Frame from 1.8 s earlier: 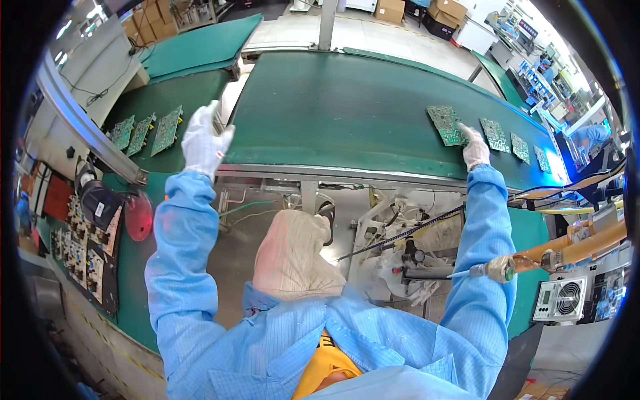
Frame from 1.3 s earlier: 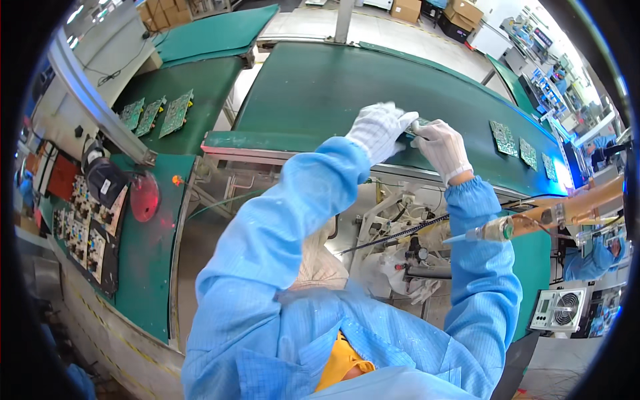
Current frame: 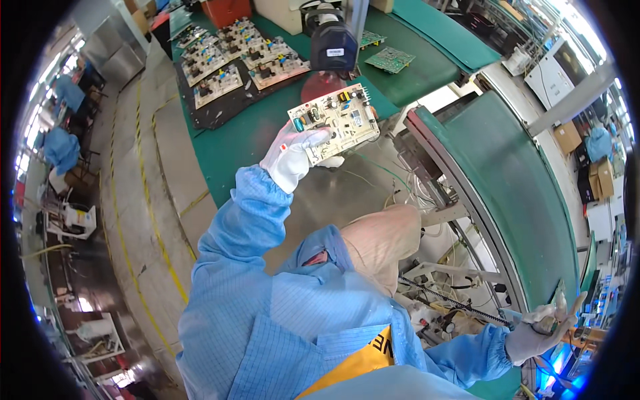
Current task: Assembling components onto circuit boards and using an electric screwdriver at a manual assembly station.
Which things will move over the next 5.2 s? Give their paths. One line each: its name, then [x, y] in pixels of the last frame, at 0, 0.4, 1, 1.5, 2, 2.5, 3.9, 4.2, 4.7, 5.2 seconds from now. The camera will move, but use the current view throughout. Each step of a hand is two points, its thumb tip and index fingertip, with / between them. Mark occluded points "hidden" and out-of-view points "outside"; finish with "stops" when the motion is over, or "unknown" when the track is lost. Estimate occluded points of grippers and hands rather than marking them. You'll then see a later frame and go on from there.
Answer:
cream and green circuit board: [334, 123] [322, 116] [317, 102] [367, 146] [452, 215] [445, 221] [461, 236] [472, 247] [482, 246] [482, 264]
hanging glue dispenser with blue nozzle: [545, 321] [545, 320] [546, 319] [545, 309] [540, 294] [537, 295] [540, 277] [542, 272] [554, 278] [548, 284]
left hand: [324, 132]/[330, 116] [310, 123]/[319, 117] [298, 103]/[310, 99] [347, 135]/[362, 128] [444, 214]/[459, 203] [436, 221]/[448, 213] [454, 238]/[466, 230] [462, 245]/[472, 245] [472, 249]/[477, 246] [473, 277]/[481, 258]
right hand: [569, 322]/[578, 296] [568, 321]/[581, 295] [571, 321]/[578, 292] [574, 313]/[579, 288] [576, 300]/[586, 271] [577, 300]/[585, 273] [582, 282]/[584, 249] [586, 273]/[586, 241] [590, 267]/[588, 224] [584, 271]/[584, 233]

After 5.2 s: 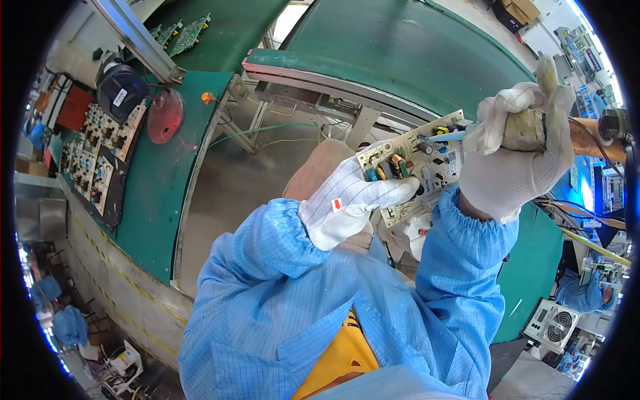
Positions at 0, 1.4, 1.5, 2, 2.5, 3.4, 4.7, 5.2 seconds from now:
cream and green circuit board: [415, 168] [405, 174] [404, 171] [405, 172] [406, 166] [362, 101] [228, 28] [228, 28]
hanging glue dispenser with blue nozzle: [524, 130] [532, 124] [534, 128] [528, 128] [533, 133] [543, 153] [552, 243] [552, 243]
left hand: [410, 194]/[411, 159] [371, 201]/[388, 172] [374, 192]/[394, 174] [381, 184]/[378, 151] [373, 176]/[380, 154] [343, 118]/[355, 100] [330, 65]/[344, 28] unknown
right hand: [569, 112]/[535, 56] [585, 133]/[532, 67] [588, 138]/[540, 72] [567, 118]/[535, 74] [585, 142]/[543, 84] [581, 153]/[561, 112] [493, 151]/[496, 147] [476, 129]/[477, 123]

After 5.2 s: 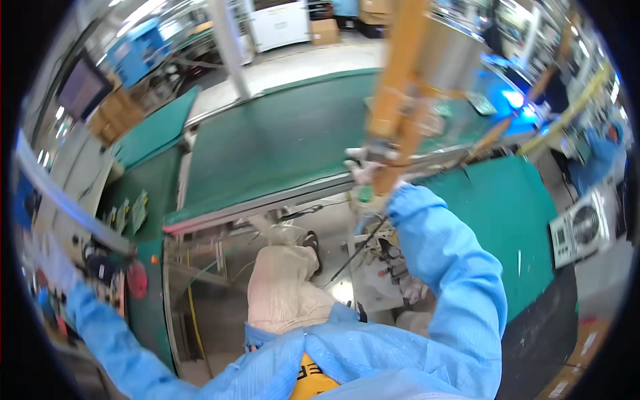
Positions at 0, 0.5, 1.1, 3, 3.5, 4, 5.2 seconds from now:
left hand: [51, 237]/[38, 230] [110, 303]/[95, 298] [133, 311]/[120, 312] unknown
right hand: [351, 163]/[351, 157] [376, 156]/[384, 144] [369, 167]/[372, 150] [358, 166]/[369, 146] [352, 168]/[367, 146] [357, 144]/[348, 123] [375, 156]/[383, 147]

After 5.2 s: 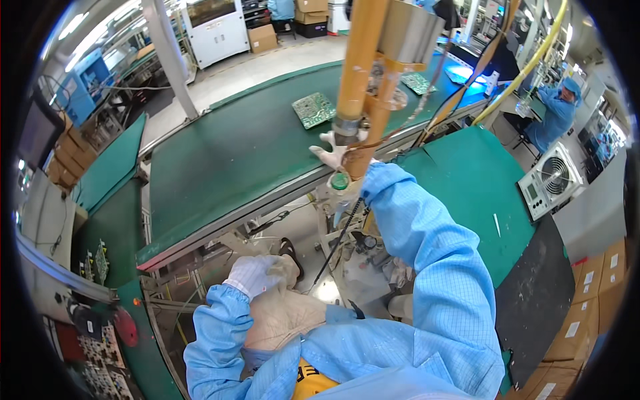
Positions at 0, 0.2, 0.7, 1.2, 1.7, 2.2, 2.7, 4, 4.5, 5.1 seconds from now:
cream and green circuit board: [314, 109] [314, 109] [313, 110] [312, 110] [311, 111] hidden hidden [126, 150] [200, 221] [279, 285]
hanging glue dispenser with blue nozzle: [342, 184] [342, 184] [342, 184] [342, 184] [342, 184] [342, 184] [342, 184] [342, 184] [342, 184] [349, 171]
left hand: [283, 273]/[281, 257] [270, 272]/[269, 255] [131, 199]/[120, 183] [260, 157]/[264, 145] [326, 129]/[318, 107] [278, 138]/[269, 120] [238, 139]/[233, 127] [134, 155]/[126, 153] [187, 229]/[196, 215] [276, 304]/[275, 280]
right hand: [325, 150]/[331, 139] [326, 151]/[334, 145] [321, 150]/[329, 147] [317, 161]/[329, 152] [319, 163]/[331, 151] [324, 155]/[333, 150] [324, 153]/[331, 149] [318, 157]/[324, 152] [341, 115]/[334, 104] [309, 153]/[307, 150]

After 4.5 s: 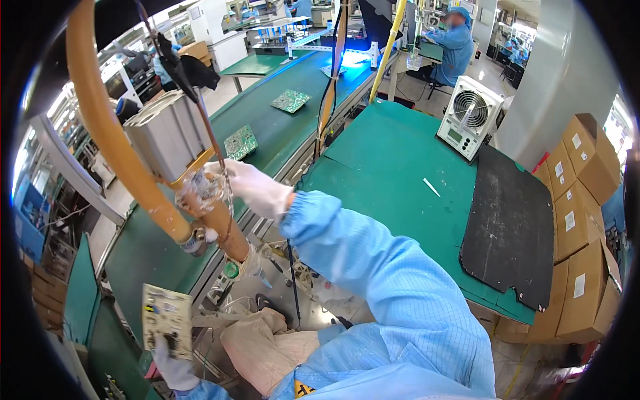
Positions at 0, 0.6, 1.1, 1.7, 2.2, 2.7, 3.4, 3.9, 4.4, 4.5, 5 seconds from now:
cream and green circuit board: [167, 321] [258, 346] [208, 380] outside outside outside [194, 395] [197, 356] [206, 341] [206, 343] [228, 337]
hanging glue dispenser with blue nozzle: [241, 265] [216, 255] [232, 220] [202, 227] [199, 218] [192, 220] [181, 247] [164, 277] [161, 299] [155, 311] [167, 300]
left hand: [158, 335]/[159, 319] [260, 363]/[249, 343] [213, 394]/[211, 380] outside outside unknown
right hand: [210, 186]/[208, 173] [179, 256]/[185, 246] [212, 205]/[196, 193] [175, 202]/[169, 195] [174, 194]/[172, 187] [169, 194]/[166, 190] [157, 213]/[151, 210] [138, 243]/[133, 239] [137, 271]/[130, 267] [135, 287]/[131, 281] [139, 290]/[151, 290]

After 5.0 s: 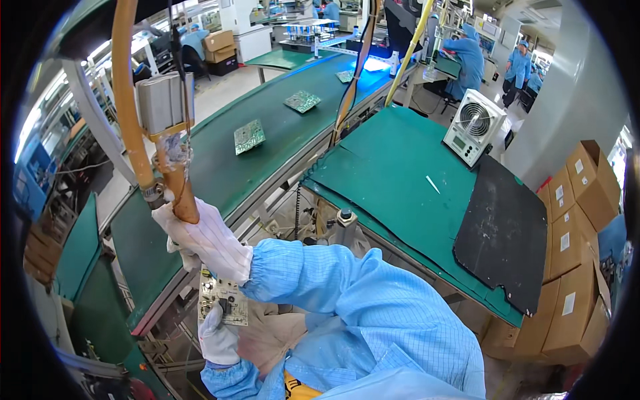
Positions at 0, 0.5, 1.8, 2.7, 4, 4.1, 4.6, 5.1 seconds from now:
cream and green circuit board: [223, 296] [220, 302] [223, 296] [223, 305] [227, 308] [227, 309] [223, 307] [207, 317]
hanging glue dispenser with blue nozzle: [188, 222] [178, 224] [184, 241] [192, 227] [194, 229] [196, 227] [200, 229] [196, 224]
left hand: [213, 308]/[217, 295] [217, 312]/[214, 300] [230, 315]/[217, 287] [223, 319]/[222, 303] [232, 327]/[213, 308] [230, 327]/[216, 311] [215, 329]/[212, 316] [198, 330]/[200, 310]
right hand: [161, 212]/[169, 220] [147, 217]/[157, 226] [164, 209]/[154, 219] [175, 196]/[164, 205] [175, 208]/[174, 214] [179, 196]/[175, 208] [184, 210]/[172, 203] [179, 217]/[178, 193]

